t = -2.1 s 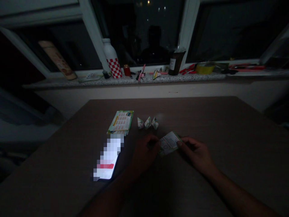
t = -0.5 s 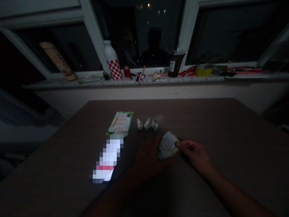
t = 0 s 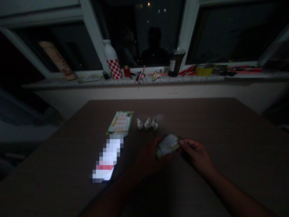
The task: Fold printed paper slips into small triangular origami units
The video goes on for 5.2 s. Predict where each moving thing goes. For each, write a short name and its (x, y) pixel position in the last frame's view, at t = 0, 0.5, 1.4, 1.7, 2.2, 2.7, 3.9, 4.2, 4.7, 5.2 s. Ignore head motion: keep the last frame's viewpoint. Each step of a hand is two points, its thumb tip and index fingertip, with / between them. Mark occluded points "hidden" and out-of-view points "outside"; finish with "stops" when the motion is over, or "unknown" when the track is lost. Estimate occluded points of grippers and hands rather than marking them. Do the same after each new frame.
green and white printed paper slip: (168, 146) (168, 146) (167, 147) (170, 148) (173, 144) (173, 153) (170, 153) stops
left hand: (170, 157)/(164, 140) (169, 154)/(165, 141) (159, 142)/(162, 146) (160, 146)/(162, 138) (168, 154)/(170, 153) (169, 154)/(166, 142) (166, 148)/(166, 149) stops
right hand: (179, 141)/(179, 150) (179, 141)/(179, 150) (174, 152)/(171, 143) (175, 156)/(173, 145) (180, 151)/(178, 148) (175, 150)/(174, 139) (175, 150)/(173, 149) stops

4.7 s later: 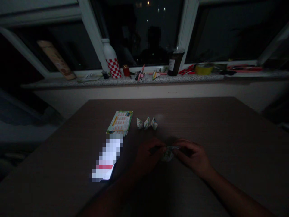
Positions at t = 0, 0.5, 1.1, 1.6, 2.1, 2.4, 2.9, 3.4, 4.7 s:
left hand: (165, 148)/(166, 149) (164, 147)/(166, 149) (163, 146)/(166, 147) (163, 146)/(165, 147) (162, 145)/(164, 146) (162, 146)/(165, 147) (162, 145)/(164, 146) stops

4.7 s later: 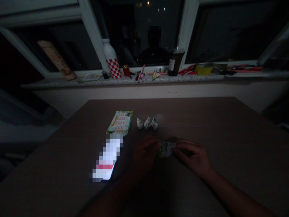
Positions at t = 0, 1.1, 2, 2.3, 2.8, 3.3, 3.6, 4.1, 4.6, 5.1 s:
green and white printed paper slip: (167, 149) (166, 147) (169, 143) (168, 143) (167, 146) (172, 151) (173, 154) (174, 154) (173, 152) (172, 149)
left hand: (160, 144)/(162, 145) (159, 143)/(161, 144) (158, 142)/(159, 142) (158, 145)/(158, 137) (159, 144)/(161, 143) (170, 155)/(172, 155) (171, 156)/(173, 157) (171, 156)/(174, 159) (166, 151)/(168, 152) (161, 148)/(163, 148)
right hand: (174, 150)/(173, 151) (174, 150)/(173, 150) (180, 147)/(179, 148) (177, 149)/(176, 149) (178, 150)/(174, 149) (176, 157)/(174, 156) (176, 158)/(174, 158) (175, 157)/(176, 160) (178, 153)/(180, 155) (182, 150)/(184, 153)

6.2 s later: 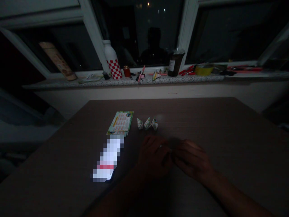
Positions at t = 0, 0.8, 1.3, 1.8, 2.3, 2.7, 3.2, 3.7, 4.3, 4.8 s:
green and white printed paper slip: (169, 149) (167, 148) (171, 151) (173, 149) (171, 146) (172, 143) (168, 144) (170, 143) (168, 145) (170, 151)
left hand: (169, 153)/(170, 153) (151, 142)/(151, 143) (160, 148)/(162, 141) (160, 151)/(166, 147) (160, 147)/(160, 148) (166, 150)/(164, 151) (169, 153)/(171, 148) (158, 148)/(158, 149) (165, 150)/(162, 142) (167, 153)/(167, 152)
right hand: (175, 158)/(172, 156) (178, 153)/(176, 152) (178, 146)/(177, 148) (181, 145)/(179, 144) (175, 151)/(176, 147) (173, 153)/(175, 154) (172, 152)/(172, 151) (176, 152)/(176, 149) (177, 149)/(177, 151) (173, 155)/(171, 156)

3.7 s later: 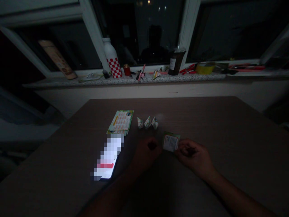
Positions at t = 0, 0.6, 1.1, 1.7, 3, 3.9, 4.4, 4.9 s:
green and white printed paper slip: (171, 142) (168, 145) (171, 151) (168, 149) (172, 154) (168, 149) (168, 153) (168, 156)
left hand: (159, 147)/(158, 148) (165, 149)/(163, 141) (168, 152)/(168, 151) (160, 147)/(163, 142) (164, 151)/(165, 151) (163, 148)/(165, 149) (166, 146)/(163, 147) (169, 149)/(166, 148)
right hand: (176, 152)/(177, 149) (178, 149)/(178, 150) (174, 155)/(172, 155) (177, 153)/(175, 153) (178, 157)/(177, 161) (178, 148)/(178, 151) (179, 150)/(177, 155) (177, 157)/(175, 157)

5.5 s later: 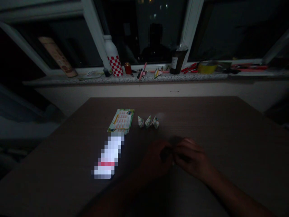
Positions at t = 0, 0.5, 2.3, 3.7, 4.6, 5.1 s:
green and white printed paper slip: (172, 156) (171, 151) stops
left hand: (171, 157)/(173, 149) (166, 151)/(164, 149) unknown
right hand: (175, 154)/(172, 153) (175, 150)/(173, 143) (171, 151)/(168, 139) (170, 157)/(169, 153) stops

